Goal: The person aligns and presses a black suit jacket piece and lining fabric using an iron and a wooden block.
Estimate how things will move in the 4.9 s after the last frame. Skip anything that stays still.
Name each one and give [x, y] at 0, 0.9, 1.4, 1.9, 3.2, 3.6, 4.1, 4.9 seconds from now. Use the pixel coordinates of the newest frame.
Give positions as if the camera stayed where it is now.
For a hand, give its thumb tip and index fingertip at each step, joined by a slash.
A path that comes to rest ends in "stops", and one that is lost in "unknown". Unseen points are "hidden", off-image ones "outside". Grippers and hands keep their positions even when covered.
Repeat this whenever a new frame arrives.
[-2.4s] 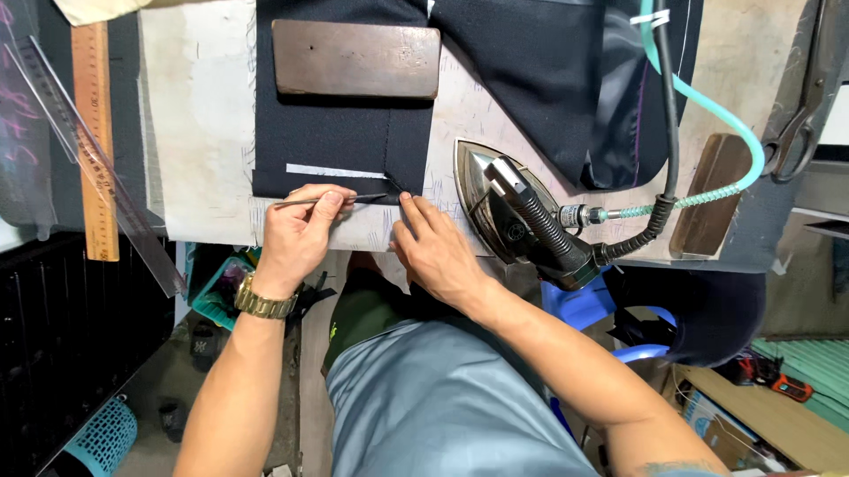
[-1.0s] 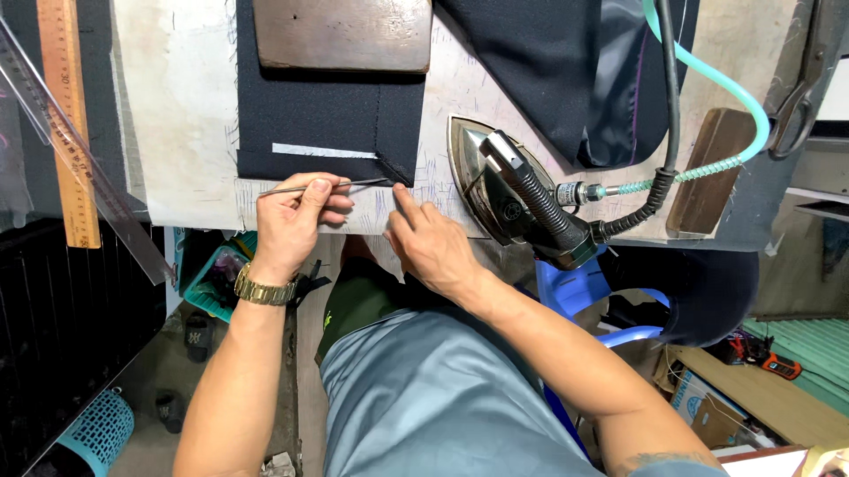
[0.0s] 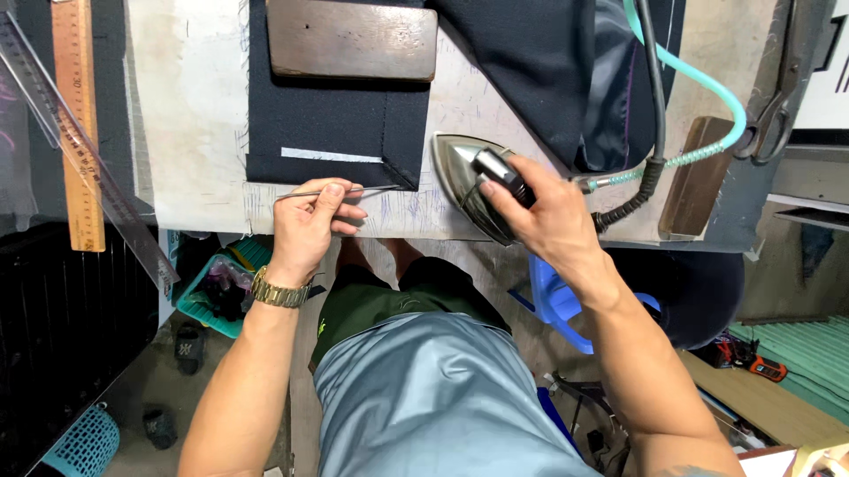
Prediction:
steam iron with teal hose: [494, 186] [450, 180] [437, 186] [454, 207] [395, 203] [448, 212] [381, 180] [388, 170]
thin metal tweezers: [338, 192] [312, 195] [262, 201] [314, 198] [224, 197] [235, 193] [199, 195] [189, 198]
left hand: [338, 184]/[351, 184] [308, 187]/[322, 185] [252, 197]/[266, 194] [314, 190]/[327, 191] [216, 190]/[230, 188] [225, 189]/[242, 186] [189, 187]/[205, 185] [179, 190]/[197, 189]
right hand: [482, 185]/[499, 161] [431, 202]/[446, 172] [415, 216]/[431, 187] [442, 251]/[452, 214] [364, 239]/[402, 228] [439, 237]/[463, 221] [353, 215]/[392, 205] [373, 198]/[417, 192]

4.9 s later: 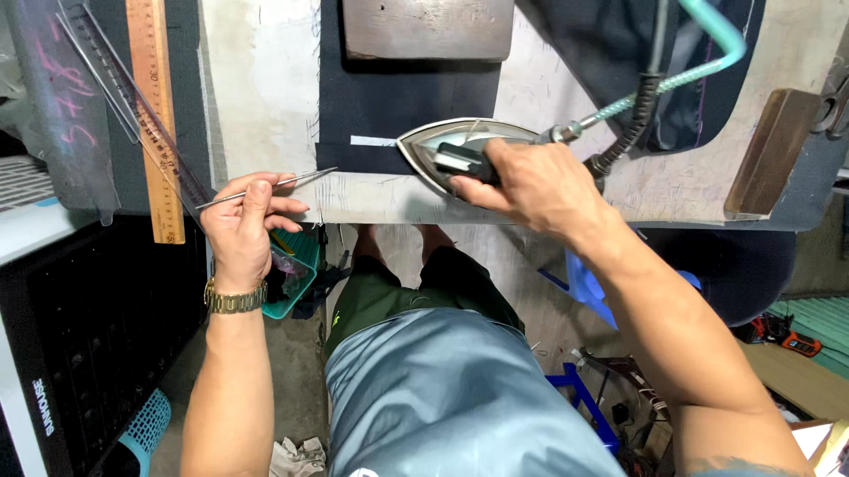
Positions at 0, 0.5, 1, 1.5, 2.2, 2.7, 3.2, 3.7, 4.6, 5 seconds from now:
steam iron with teal hose: [471, 156] [423, 214] [587, 218] [604, 198] [599, 186] [592, 170] [531, 144] [496, 165] [509, 191] [597, 203]
thin metal tweezers: [267, 188] [261, 184] [329, 174] [410, 164] [393, 192] [413, 180] [390, 193] [326, 202] [290, 197] [410, 178]
left hand: [259, 180]/[273, 179] [252, 179]/[266, 177] [315, 163]/[328, 163] [403, 155]/[414, 155] [380, 191]/[388, 181] [408, 173]/[418, 174] [384, 185]/[397, 184] [315, 193]/[327, 190] [278, 191]/[290, 187] [392, 171]/[406, 171]
right hand: [458, 186]/[499, 178] [388, 263]/[426, 238] [582, 251]/[592, 221] [605, 204]/[618, 187] [595, 186]/[611, 185] [587, 172]/[600, 169] [515, 162]/[544, 157] [467, 197]/[495, 185] [487, 237]/[514, 210] [591, 228]/[608, 209]

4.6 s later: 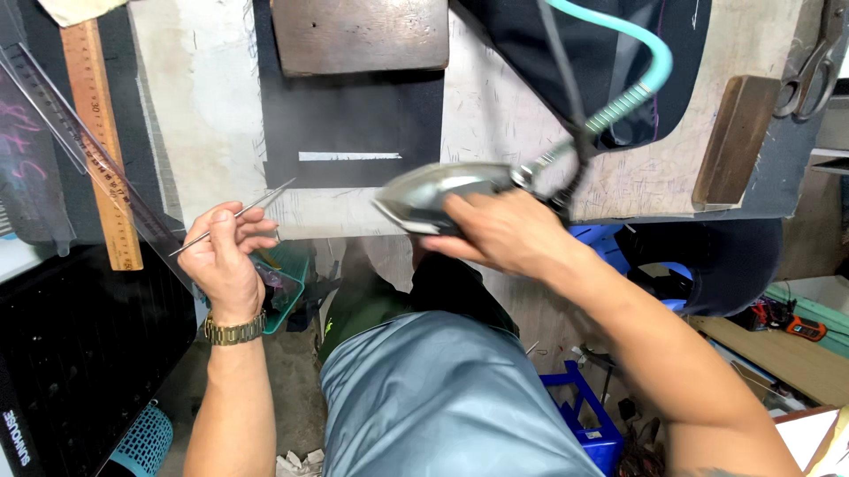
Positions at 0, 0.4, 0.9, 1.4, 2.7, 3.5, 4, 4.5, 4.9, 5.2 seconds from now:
steam iron with teal hose: [448, 199] [546, 204] [549, 197] [549, 195] [436, 133] [441, 143] [424, 147] [446, 152] [411, 151] [429, 171]
wide brown wooden pressing block: [361, 33] [361, 33] [361, 33] [361, 33] [361, 33] [380, 28] [275, 42] [255, 186] [214, 46] [208, 25]
thin metal tweezers: [233, 217] [348, 192] [356, 194] [382, 187] [214, 177] [229, 131] stops
left hand: [225, 211]/[238, 206] [335, 185]/[351, 184] [360, 182]/[372, 186] [383, 177]/[397, 182] [194, 171]/[214, 167] [365, 74]/[386, 11] [288, 105]/[268, 39] [281, 218]/[250, 188] [229, 105]/[196, 48] [231, 65]/[203, 16]
right hand: [428, 246]/[457, 217] [541, 229]/[559, 209] [547, 205]/[565, 191] [547, 203]/[565, 189] [415, 144]/[450, 138] [441, 115]/[483, 138] [397, 170]/[430, 160] [432, 153]/[472, 156] [401, 138]/[436, 129] [415, 180]/[453, 170]

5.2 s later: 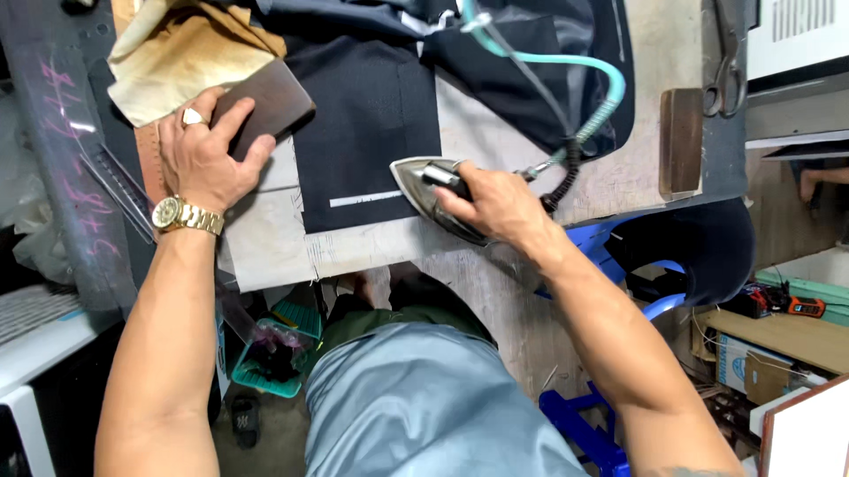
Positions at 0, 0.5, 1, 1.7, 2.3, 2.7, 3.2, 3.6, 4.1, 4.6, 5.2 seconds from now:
steam iron with teal hose: [444, 196] [399, 210] [439, 197] [422, 185] [419, 153] [405, 209] [428, 199] [437, 161] [425, 207] [393, 218] [433, 179]
right hand: [435, 204]/[462, 193] [383, 249]/[406, 218] [431, 196]/[460, 195] [418, 170]/[428, 165] [421, 125]/[447, 129] [387, 244]/[409, 227] [419, 189]/[446, 183] [437, 127]/[464, 136] [408, 223]/[432, 209] [369, 252]/[397, 226] [430, 161]/[451, 155]

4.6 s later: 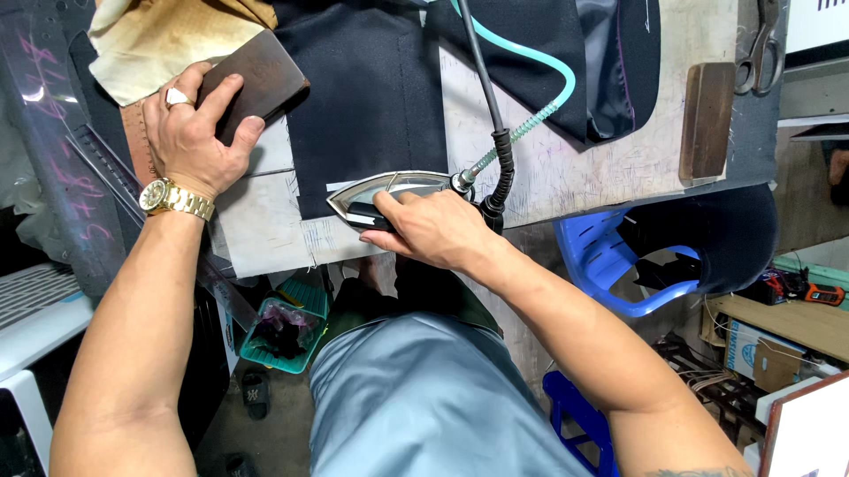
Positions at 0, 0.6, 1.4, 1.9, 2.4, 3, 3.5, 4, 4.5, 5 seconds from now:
steam iron with teal hose: [391, 203] [434, 161] [403, 203] [431, 174] [433, 140] [395, 198] [432, 163] [418, 162] [400, 195] [408, 182]
right hand: [366, 239]/[396, 211] [431, 141]/[454, 134] [373, 237]/[406, 220] [427, 157]/[439, 148] [436, 95]/[446, 81] [366, 229]/[406, 212] [437, 135]/[458, 118] [411, 143]/[429, 139] [374, 231]/[403, 207] [389, 188]/[425, 177]

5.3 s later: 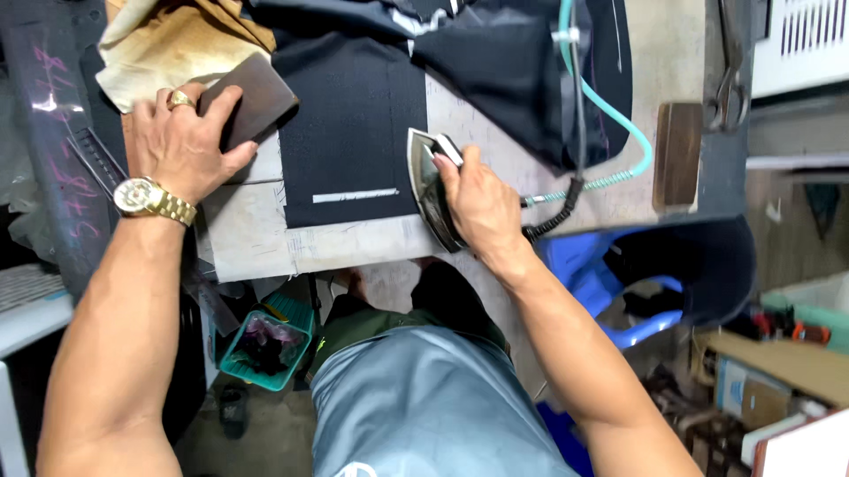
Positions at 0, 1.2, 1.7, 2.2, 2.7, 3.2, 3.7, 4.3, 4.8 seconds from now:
steam iron with teal hose: [438, 186] [762, 32] outside [693, 24] stops
wide brown wooden pressing block: [241, 106] [413, 156] [411, 152] [409, 173] [409, 173] [409, 173] [412, 168] [362, 212] [375, 207]
thin metal tweezers: [252, 182] [252, 182] [252, 182] [252, 182] [185, 148] [171, 190] stops
clear plastic ruler: [117, 188] [117, 188] [117, 188] [117, 188] [117, 188] [134, 230] [137, 215] stops
left hand: [258, 146]/[237, 93] [439, 165]/[410, 135] [441, 162]/[410, 134] [353, 167]/[346, 162] [216, 188]/[225, 198] [167, 227]/[130, 203] [240, 213]/[226, 187] [238, 211]/[228, 189] [375, 234]/[381, 195]
right hand: [438, 165]/[464, 173] outside/[719, 3] outside [682, 52]/[716, 10] [461, 164]/[471, 140] [451, 196]/[461, 178] [409, 204]/[429, 159] [364, 240]/[347, 204] [502, 185]/[521, 171]

